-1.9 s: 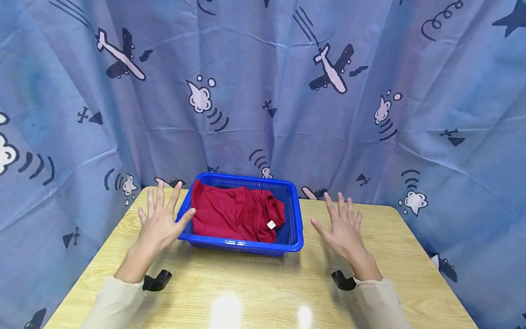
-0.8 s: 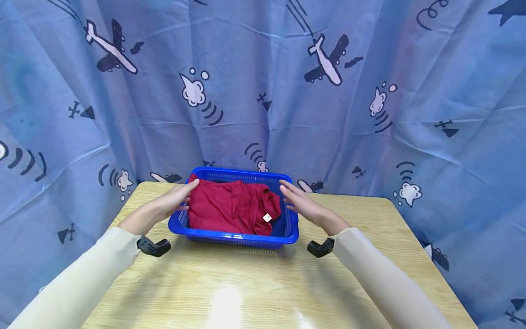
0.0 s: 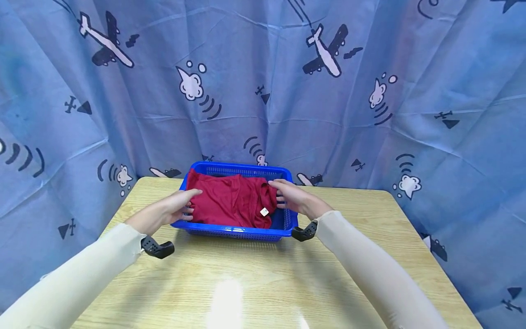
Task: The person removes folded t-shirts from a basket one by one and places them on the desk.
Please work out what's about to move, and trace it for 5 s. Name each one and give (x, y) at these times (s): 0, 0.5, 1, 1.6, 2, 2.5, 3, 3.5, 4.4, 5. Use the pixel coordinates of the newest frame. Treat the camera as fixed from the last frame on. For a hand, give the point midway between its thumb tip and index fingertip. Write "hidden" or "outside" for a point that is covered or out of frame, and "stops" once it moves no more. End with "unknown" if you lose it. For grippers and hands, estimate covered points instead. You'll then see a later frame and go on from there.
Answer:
red t-shirt: (232, 200) (232, 200) (232, 200) (230, 200) (231, 201) (231, 200) (232, 194) (240, 185) (281, 171) (313, 173)
left hand: (208, 195) (214, 195) (219, 197) (214, 192) (216, 197) (216, 193) (212, 185) (218, 176) (253, 161) (286, 164)
right hand: (280, 182) (277, 184) (267, 196) (264, 197) (264, 195) (262, 193) (269, 185) (279, 174) (322, 157) (354, 162)

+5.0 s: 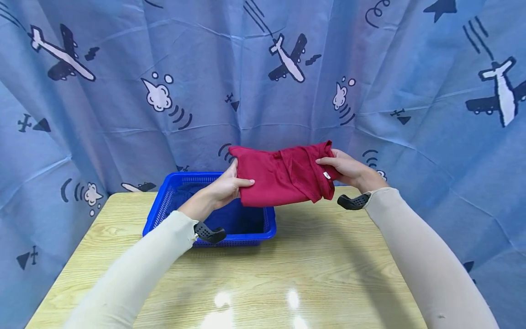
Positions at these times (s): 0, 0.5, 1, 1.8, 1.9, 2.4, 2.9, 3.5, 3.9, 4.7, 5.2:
red t-shirt: (284, 175) (305, 183) (311, 193) (315, 203) (316, 203) (313, 215) (307, 212) stops
left hand: (259, 168) (283, 178) (293, 187) (297, 197) (296, 197) (299, 194) (299, 187) (280, 187) (261, 188) (207, 194) (197, 201)
right hand: (322, 161) (339, 170) (340, 182) (340, 191) (340, 191) (345, 196) (314, 177) (283, 181) (269, 183) (253, 189) (255, 190)

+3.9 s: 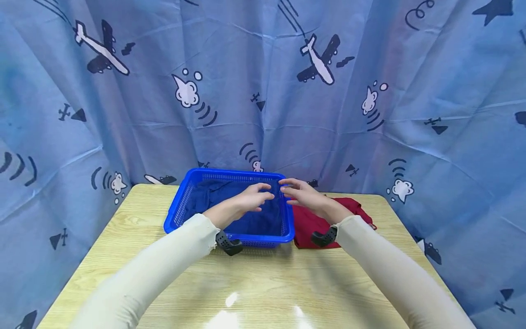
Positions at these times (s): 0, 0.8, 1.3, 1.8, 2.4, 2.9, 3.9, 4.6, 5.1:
navy blue t-shirt: (226, 200) (226, 200) (226, 200) (230, 209) (231, 209) (232, 207) (234, 207) stops
left hand: (282, 191) (227, 192) (217, 198) (211, 195) (215, 200) (223, 196) stops
right hand: (289, 186) (273, 190) (274, 192) (277, 196) (267, 193) (271, 193) stops

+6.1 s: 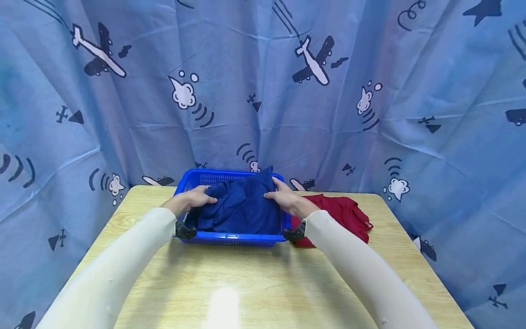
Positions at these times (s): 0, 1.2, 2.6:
navy blue t-shirt: (240, 204) (247, 182) (327, 173)
left hand: (224, 193) (219, 154) (291, 138)
right hand: (274, 185) (297, 158) (384, 142)

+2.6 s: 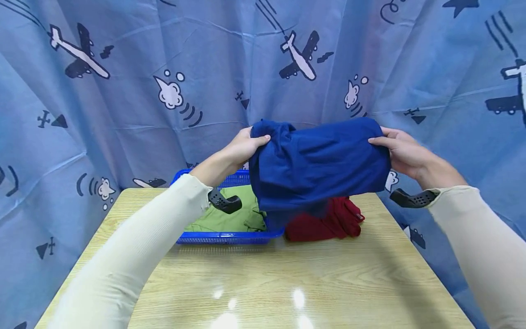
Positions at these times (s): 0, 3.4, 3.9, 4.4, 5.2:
navy blue t-shirt: (316, 167) hidden (378, 256) (376, 256) (372, 256)

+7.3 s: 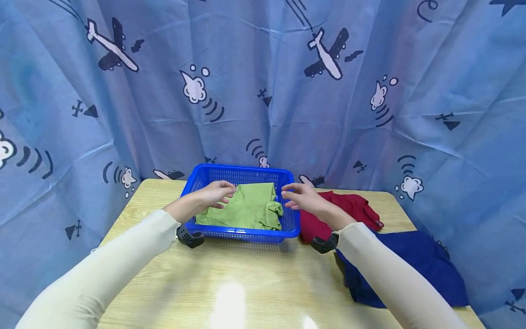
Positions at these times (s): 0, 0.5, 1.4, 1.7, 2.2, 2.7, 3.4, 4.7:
left hand: (244, 190) (226, 191) (219, 197) (220, 199) (221, 199) (221, 199) (225, 203) (227, 208)
right hand: (291, 191) (281, 189) (277, 197) (275, 199) (272, 198) (275, 198) (269, 201) (270, 202)

